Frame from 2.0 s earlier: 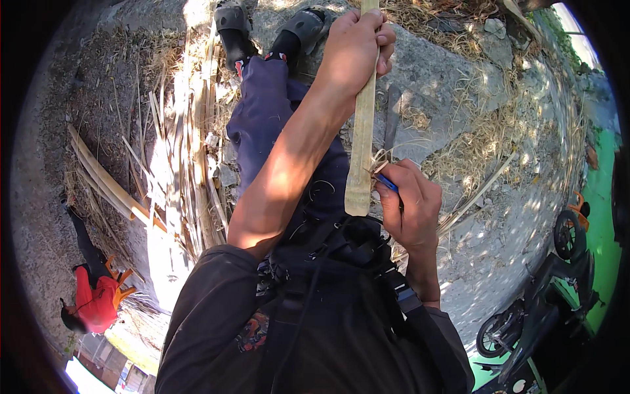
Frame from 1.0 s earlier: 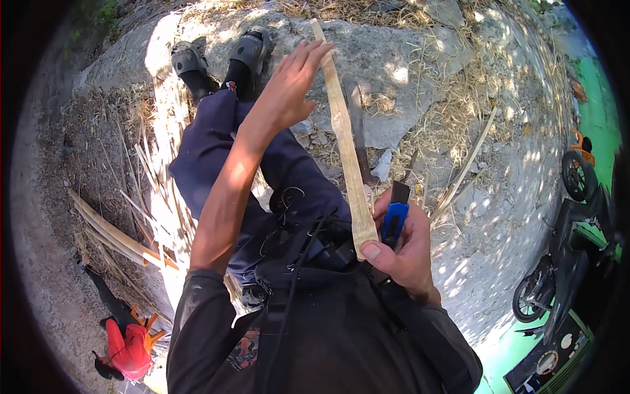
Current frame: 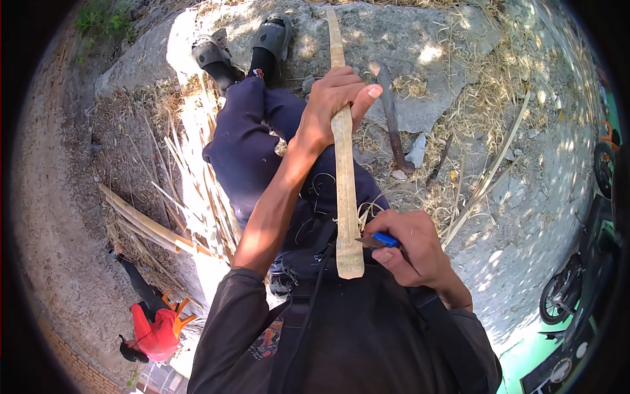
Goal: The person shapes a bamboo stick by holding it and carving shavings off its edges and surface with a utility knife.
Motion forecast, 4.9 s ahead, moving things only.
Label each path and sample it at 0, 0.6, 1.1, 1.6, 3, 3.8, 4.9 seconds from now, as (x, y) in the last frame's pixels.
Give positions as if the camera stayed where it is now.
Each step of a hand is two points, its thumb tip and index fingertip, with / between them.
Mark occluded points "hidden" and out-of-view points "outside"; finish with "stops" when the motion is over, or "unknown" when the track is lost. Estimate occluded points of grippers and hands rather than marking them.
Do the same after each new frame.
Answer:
flat bamboo stick: (344, 148) (343, 149) (339, 154) (327, 152) (311, 138) (312, 138) (306, 127)
blue utility knife: (384, 240) (378, 239) (376, 244) (356, 240) (326, 226) (327, 228) (411, 217)
left hand: (380, 91)/(359, 104) (366, 79)/(352, 101) (355, 79)/(346, 106) (342, 70)/(336, 99) (322, 49)/(323, 80) (337, 62)/(328, 87) (322, 47)/(320, 76)
right hand: (367, 255)/(371, 236) (363, 245)/(368, 231) (367, 253)/(371, 239) (333, 248)/(329, 234) (306, 242)/(289, 217) (313, 241)/(303, 224) (329, 230)/(334, 192)

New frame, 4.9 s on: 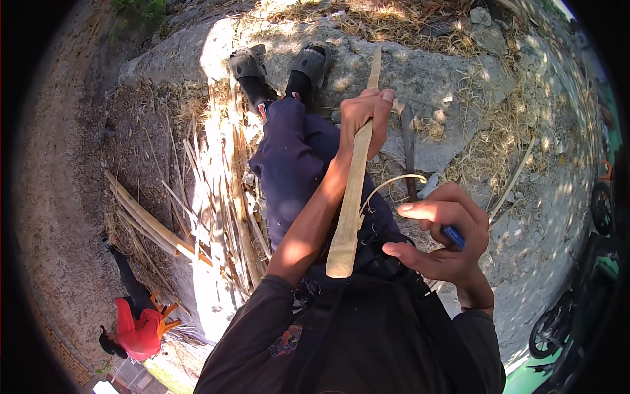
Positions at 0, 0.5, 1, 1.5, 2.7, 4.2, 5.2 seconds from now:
flat bamboo stick: (359, 158) (371, 158) (391, 167) (396, 171) (383, 179) (373, 176) (355, 175)
blue utility knife: (452, 235) (412, 268) (441, 244) (443, 256) (410, 260) (400, 255) (368, 262)
left hand: (385, 91)/(377, 115) (395, 97)/(382, 120) (422, 129)/(392, 142) (429, 142)/(395, 149) (411, 119)/(395, 136) (396, 109)/(385, 133) (370, 106)/(372, 128)
right hand: (388, 243)/(398, 214) (382, 225)/(377, 217) (420, 242)/(407, 228) (438, 243)/(414, 234) (395, 275)/(401, 253) (387, 263)/(387, 245) (372, 266)/(369, 246)

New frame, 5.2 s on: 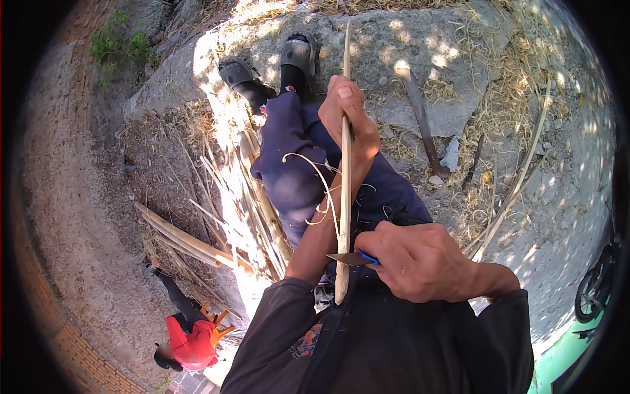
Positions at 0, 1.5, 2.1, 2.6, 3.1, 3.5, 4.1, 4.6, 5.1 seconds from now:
flat bamboo stick: (345, 163) (357, 162) (381, 163) (389, 167) (387, 175) (394, 175) (387, 172) (390, 170) (387, 174)
blue utility knife: (366, 258) (376, 258) (454, 244) (432, 262) (421, 272) (422, 266) (462, 242) (449, 256) (483, 227)
left hand: (340, 85)/(354, 106) (350, 82)/(361, 107) (398, 94)/(385, 112) (400, 95)/(389, 115) (404, 98)/(389, 119) (406, 101)/(392, 121) (388, 89)/(380, 118) (398, 91)/(390, 119) (393, 98)/(382, 123)
right hand: (376, 260)/(362, 243) (396, 237)/(386, 222) (437, 254)/(421, 234) (418, 258)/(414, 247) (415, 271)/(408, 258) (415, 277)/(413, 264) (427, 256)/(431, 237) (396, 240)/(387, 227) (448, 176)/(450, 179)

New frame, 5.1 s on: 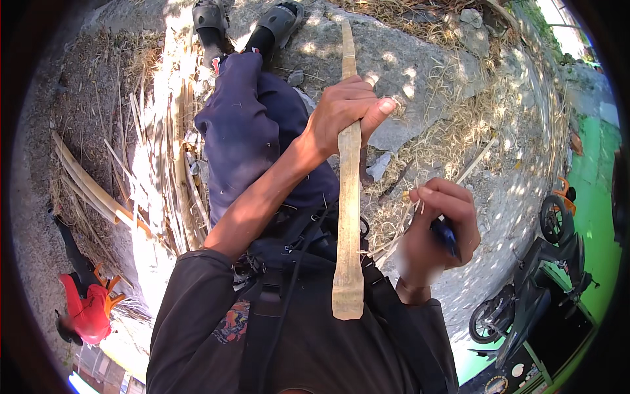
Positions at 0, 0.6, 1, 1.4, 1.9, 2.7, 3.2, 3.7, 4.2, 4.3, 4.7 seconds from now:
flat bamboo stick: (349, 165) (346, 167) (346, 167) (347, 165) (367, 159) (402, 253) (329, 208) (335, 230) (344, 226) (348, 226) (349, 229)
blue utility knife: (443, 234) (389, 272) (369, 262) (370, 254) (437, 243) (449, 368) (369, 344) (358, 347) (340, 352) stops
left hand: (386, 100)/(361, 117) (379, 93)/(364, 107) (381, 96)/(376, 104) (378, 93)/(376, 105) (402, 99)/(389, 104) (342, 102)/(327, 90) (347, 90)/(345, 98) (348, 79)/(354, 91) (350, 99)/(348, 96) (342, 107)/(345, 99) (356, 103)/(352, 99)
right hand: (419, 185)/(425, 188) (367, 270)/(368, 256) (358, 265)/(352, 248) (361, 254)/(352, 245) (416, 314)/(419, 216) (394, 383)/(407, 373) (348, 360)/(340, 342) (352, 360)/(341, 338) (339, 368)/(336, 349) (338, 368)/(336, 347) (334, 364)/(335, 343)

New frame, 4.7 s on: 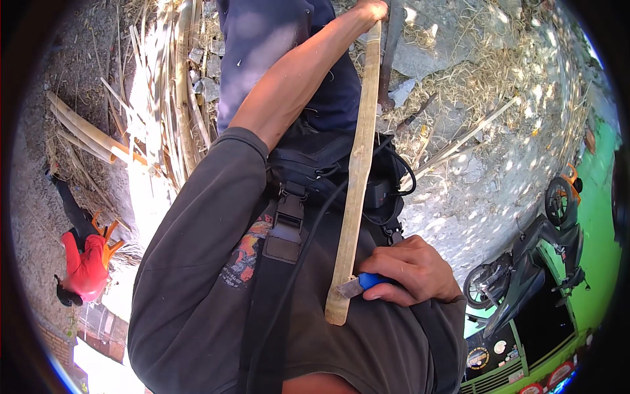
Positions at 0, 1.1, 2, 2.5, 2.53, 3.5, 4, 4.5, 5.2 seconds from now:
flat bamboo stick: (362, 155) (357, 146) (359, 138) (363, 137) (361, 137) (365, 140) (352, 141) stops
blue utility knife: (368, 282) (365, 289) (370, 279) (382, 259) (382, 259) (373, 272) (363, 287) (363, 286) (366, 257)
left hand: (377, 24)/(373, 21) outside/(375, 9) outside/(374, 6) (376, 3)/(375, 7) (372, 3)/(371, 7) (376, 2)/(375, 11) outside/(370, 7) outside/(370, 8) outside/(376, 11)
right hand: (361, 302)/(364, 274) (362, 308)/(359, 282) (366, 293)/(367, 268) (366, 254)/(375, 229) (365, 265)/(373, 239) (365, 274)/(369, 249) (361, 305)/(358, 281) (358, 304)/(357, 279) (360, 259)/(367, 238)

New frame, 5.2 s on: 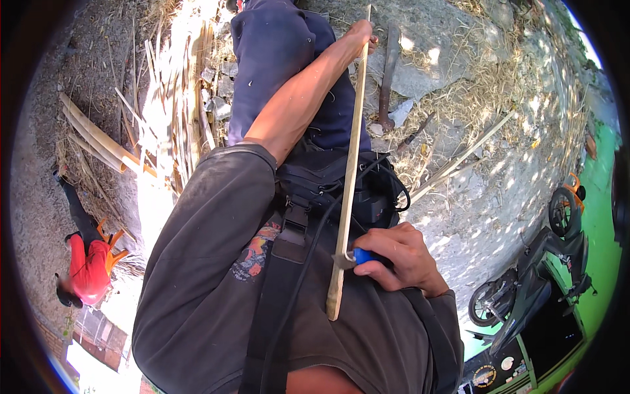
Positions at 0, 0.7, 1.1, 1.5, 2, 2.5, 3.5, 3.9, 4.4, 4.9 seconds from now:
flat bamboo stick: (352, 158) (363, 165) (378, 146) (353, 0) outside outside outside outside outside outside
blue utility knife: (360, 257) (381, 196) (430, 192) (419, 94) outside outside (303, 20) outside (313, 7) (313, 30)
left hand: (371, 23)/(374, 37) (377, 34)/(371, 41) outside unknown
right hand: (355, 260)/(362, 240) (384, 186)/(371, 203) (442, 174)/(412, 182) (407, 100)/(391, 63) outside outside (295, 16)/(299, 18) outside (303, 22)/(301, 17) (320, 32)/(305, 18)

